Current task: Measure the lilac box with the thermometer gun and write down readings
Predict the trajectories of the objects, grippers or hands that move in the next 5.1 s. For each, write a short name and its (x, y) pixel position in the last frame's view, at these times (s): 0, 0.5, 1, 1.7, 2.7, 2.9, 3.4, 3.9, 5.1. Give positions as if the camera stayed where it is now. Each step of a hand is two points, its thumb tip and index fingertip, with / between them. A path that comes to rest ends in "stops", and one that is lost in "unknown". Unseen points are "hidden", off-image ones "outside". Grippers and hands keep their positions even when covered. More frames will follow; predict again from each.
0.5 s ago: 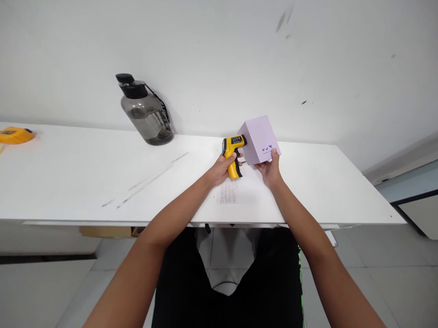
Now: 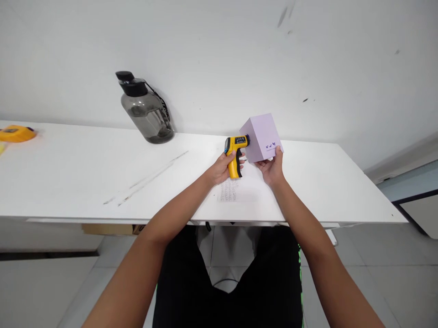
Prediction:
yellow and black thermometer gun: (234, 153) (206, 140) (207, 146) (209, 152) stops
lilac box: (262, 138) (271, 140) (274, 146) stops
black pen: (235, 165) (235, 165) (235, 165) (231, 167) (236, 165) (259, 181) (259, 174) (255, 176) (265, 176)
left hand: (237, 150)/(239, 150) (210, 137)/(206, 134) (216, 153)/(207, 142) (217, 153)/(212, 145) (228, 161)/(214, 148) stops
right hand: (279, 146)/(268, 144) (279, 147)/(293, 141) (267, 153)/(283, 143) (236, 167)/(233, 167) (243, 162)/(245, 164) (247, 169)/(240, 174) (238, 172)/(243, 183) (237, 175)/(242, 185) (239, 174)/(246, 183)

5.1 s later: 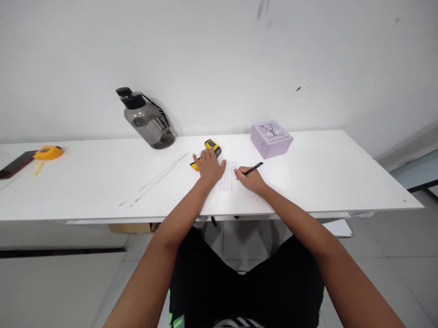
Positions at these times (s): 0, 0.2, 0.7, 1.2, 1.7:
right hand: (235, 170)/(243, 179) (236, 171)/(244, 179) (237, 170)/(245, 179) (241, 163)/(247, 174) (241, 163)/(241, 168)

